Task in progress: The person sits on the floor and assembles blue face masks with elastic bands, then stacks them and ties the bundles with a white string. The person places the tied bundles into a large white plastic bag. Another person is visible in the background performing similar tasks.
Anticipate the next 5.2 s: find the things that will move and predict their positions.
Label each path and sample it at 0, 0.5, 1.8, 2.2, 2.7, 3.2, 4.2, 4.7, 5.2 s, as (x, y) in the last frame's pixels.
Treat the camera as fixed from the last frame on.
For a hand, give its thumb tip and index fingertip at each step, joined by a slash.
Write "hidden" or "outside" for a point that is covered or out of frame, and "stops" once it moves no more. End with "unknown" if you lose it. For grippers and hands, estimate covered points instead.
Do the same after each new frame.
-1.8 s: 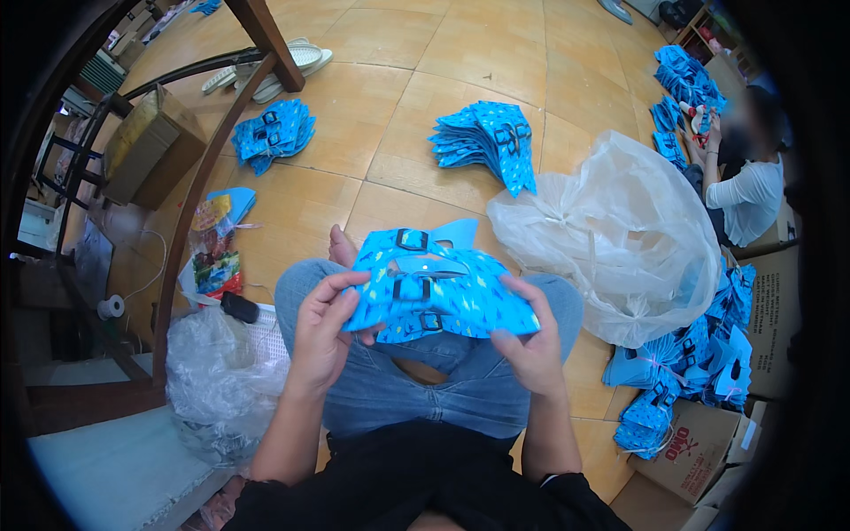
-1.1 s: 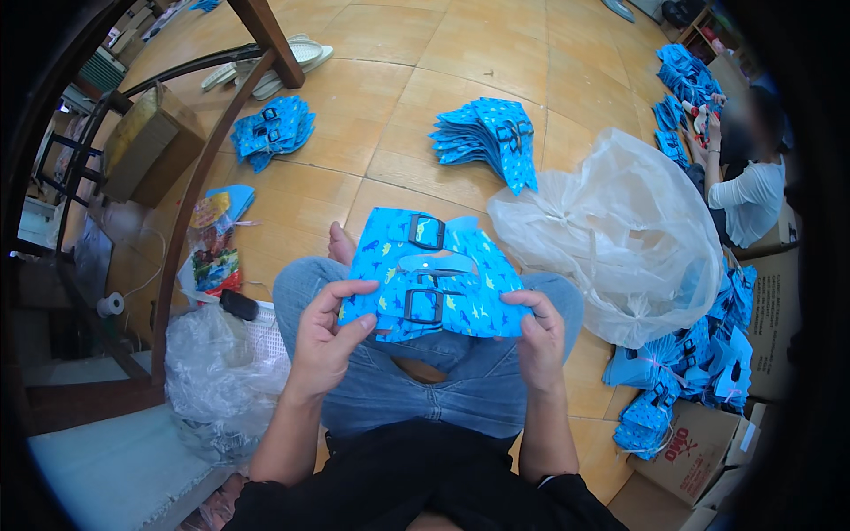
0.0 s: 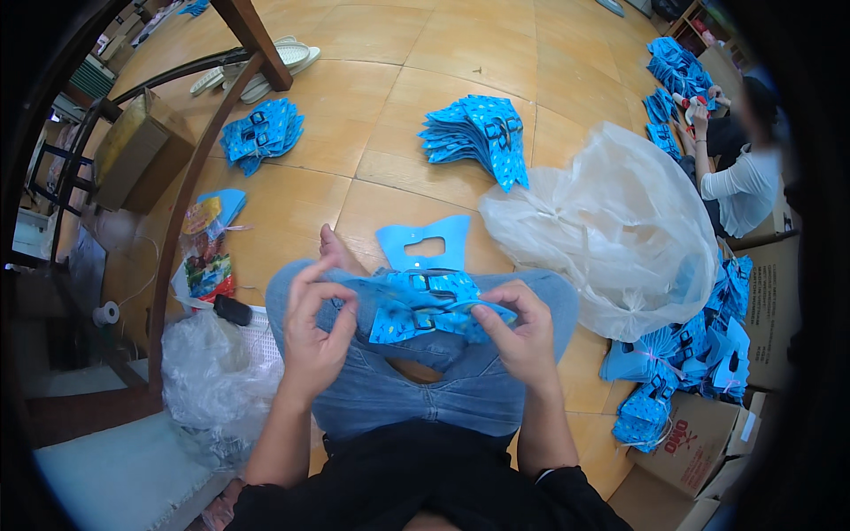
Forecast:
blue patterned piece with two black buckles: (422, 291) (419, 320) (401, 330) (399, 303) (402, 311) (395, 296) (411, 290) (387, 299) (374, 302)
left hand: (350, 303)/(344, 295) (402, 328)/(382, 285) (403, 334)/(384, 293) (393, 332)/(378, 285) (400, 336)/(394, 296) (403, 330)/(386, 288) (363, 295)/(373, 279) (346, 289)/(356, 263) (348, 288)/(351, 258)
right hand: (473, 312)/(480, 298) (449, 343)/(458, 330) (439, 384)/(449, 369) (410, 393)/(425, 372) (405, 405)/(420, 377) (416, 379)/(425, 349) (467, 319)/(489, 293) (438, 351)/(445, 332) (432, 356)/(439, 343)

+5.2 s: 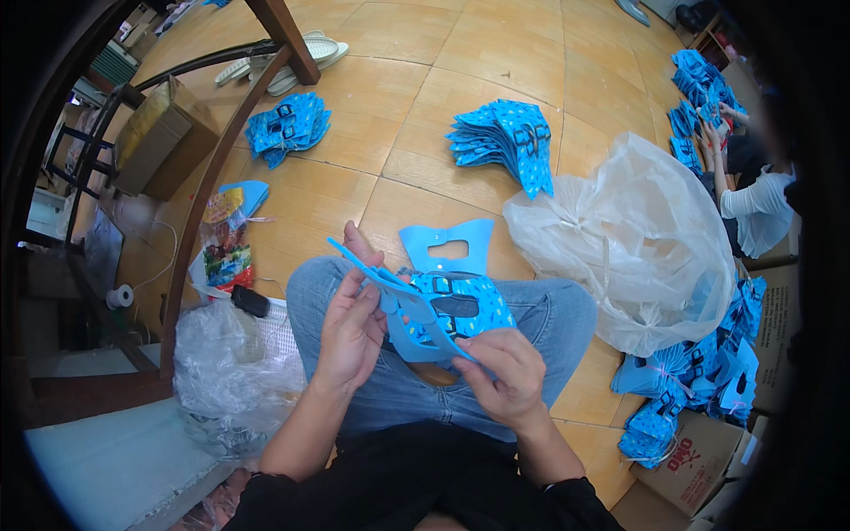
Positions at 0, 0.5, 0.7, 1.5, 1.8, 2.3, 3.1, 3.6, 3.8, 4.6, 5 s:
blue patterned piece with two black buckles: (404, 304) (394, 291) (392, 303) (426, 295) (492, 193) (531, 149) stops
blue patterned piece with two black buckles: (458, 304) (458, 304) (458, 304) (458, 304) (458, 304) (463, 299) (472, 287) (466, 294) (465, 290) (468, 280) (464, 309)
left hand: (373, 287)/(377, 257) (397, 314)/(337, 267) (395, 316)/(347, 291) (393, 335)/(358, 300) (425, 315)/(404, 269) (436, 337)/(449, 309) (379, 301)/(362, 256) (380, 310)/(385, 283) (371, 307)/(382, 283) (384, 311)/(387, 276) (381, 303)/(385, 285)
right hand: (454, 360)/(463, 348) (480, 340)/(479, 326) (475, 350)/(473, 337) (495, 303)/(481, 286) (549, 239)/(542, 220) (548, 190)/(555, 190) (525, 319)/(519, 287) (531, 326)/(534, 293) (534, 320)/(535, 288) (537, 310)/(536, 282) (530, 312)/(531, 300)

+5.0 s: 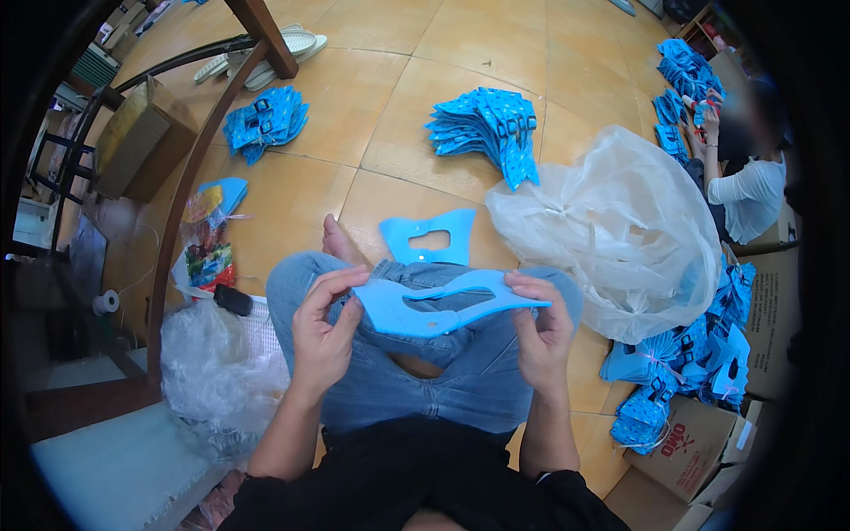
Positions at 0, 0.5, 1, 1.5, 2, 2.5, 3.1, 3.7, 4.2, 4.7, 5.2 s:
blue patterned piece with two black buckles: (445, 301) (444, 300) (428, 271) (426, 299) (432, 300) (420, 293) (423, 290) (418, 288) (436, 252) (510, 139) (514, 137)
left hand: (360, 297)/(363, 279) (360, 298)/(363, 279) (362, 316)/(364, 281) (348, 298)/(359, 297) (346, 293)/(359, 294) (364, 298)/(371, 291) (354, 299)/(364, 287) (308, 272)/(344, 258) (320, 264)/(313, 250) (325, 253)/(315, 246) (351, 249)/(341, 239)
right hand: (514, 302)/(514, 290) (516, 300)/(516, 289) (535, 308)/(516, 258) (515, 299)/(499, 308) (520, 287)/(502, 309) (508, 295)/(494, 292) (494, 308)/(492, 306) (487, 310)/(485, 288) (494, 263)/(489, 246) (533, 162)/(531, 161) (497, 238)/(495, 225)

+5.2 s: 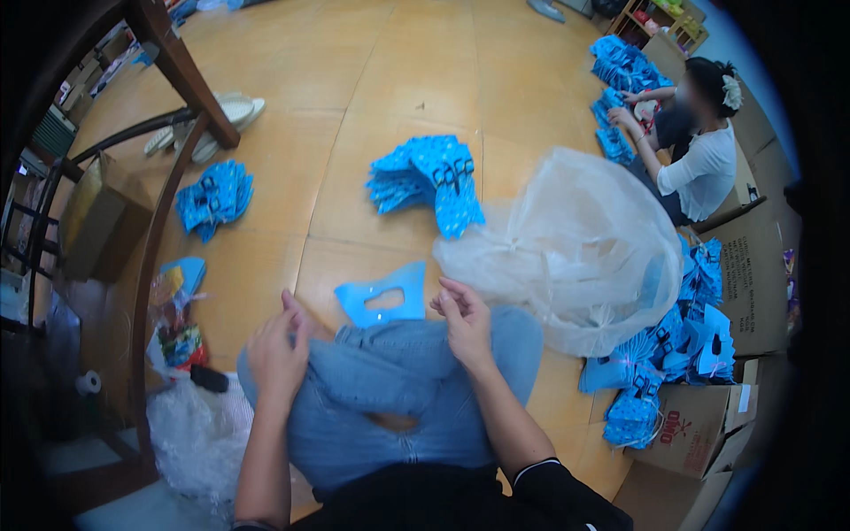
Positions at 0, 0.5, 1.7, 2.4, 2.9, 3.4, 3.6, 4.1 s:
blue patterned piece with two black buckles: (382, 297) (390, 298) (353, 377) (347, 408) (349, 403) (319, 398) (317, 396) (366, 370)
left hand: (309, 324)/(298, 315) (389, 315)/(389, 299) (315, 386)/(301, 338) (314, 382)/(312, 364) (313, 379)/(308, 358) (291, 369)/(281, 335) (288, 367)/(281, 336) (341, 365)/(324, 331)
right hand: (446, 291)/(443, 277) (498, 329)/(493, 297) (476, 346)/(468, 316) (451, 366)/(445, 358) (452, 366)/(447, 353) (436, 366)/(420, 356) (433, 370)/(415, 360) (384, 416)/(382, 379)

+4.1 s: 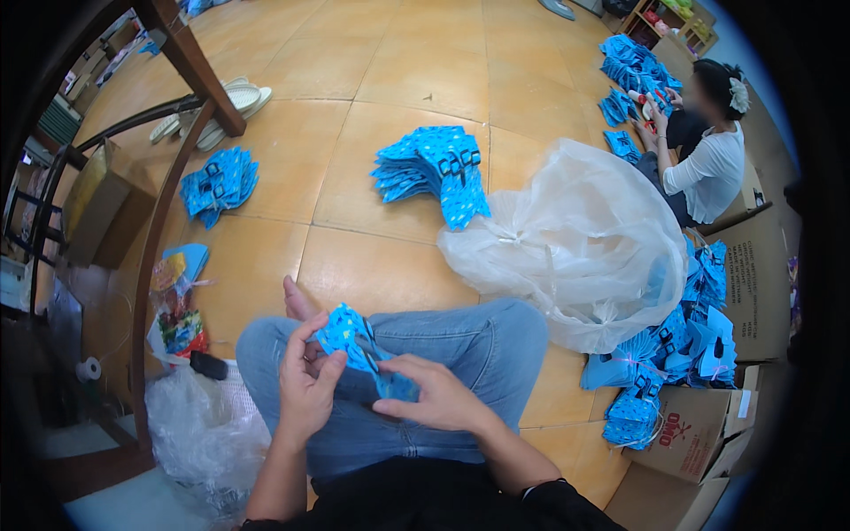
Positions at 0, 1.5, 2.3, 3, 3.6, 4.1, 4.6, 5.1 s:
blue patterned piece with two black buckles: (364, 350) (453, 162) hidden hidden hidden hidden hidden hidden
large stack of blue patterned pieces: (428, 167) (425, 156) (375, 254) (377, 245) (381, 251) (370, 243) (385, 249) (382, 251)
left hand: (341, 352)/(325, 317) (440, 176)/(428, 170) (372, 266)/(356, 252) (375, 267)/(365, 240) (367, 268)/(368, 247) (338, 248)/(343, 240) (371, 249)/(361, 241) (368, 250)/(364, 252)
right hand: (383, 406)/(383, 368) (441, 171)/(468, 159) (393, 245)/(406, 242) (381, 256)/(394, 240) (387, 260)/(397, 248) (412, 242)/(414, 231) (402, 249)/(401, 240) (404, 229)/(404, 232)

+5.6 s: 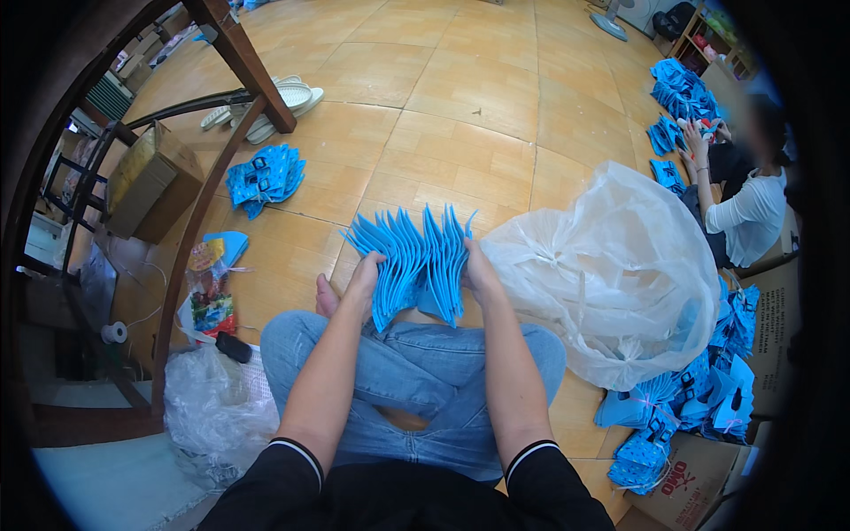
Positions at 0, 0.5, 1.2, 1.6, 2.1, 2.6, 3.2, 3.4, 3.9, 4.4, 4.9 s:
left hand: (383, 250)/(394, 254) (381, 247)/(393, 256) (380, 249)/(395, 256) (392, 250)/(399, 254) (415, 267)/(412, 259) (412, 271)/(413, 266) (417, 278)/(417, 267) (405, 271)/(406, 265) (396, 260)/(408, 267) (404, 266)/(413, 275) (419, 269)/(422, 277)
right hand: (461, 236)/(444, 253) (467, 240)/(456, 253) (451, 249)/(448, 253) (447, 250)/(444, 254) (425, 262)/(439, 246) (428, 265)/(434, 253) (433, 264)/(433, 260) (443, 256)/(445, 252) (426, 266)/(431, 254) (442, 253)/(446, 253) (454, 254)/(455, 267)

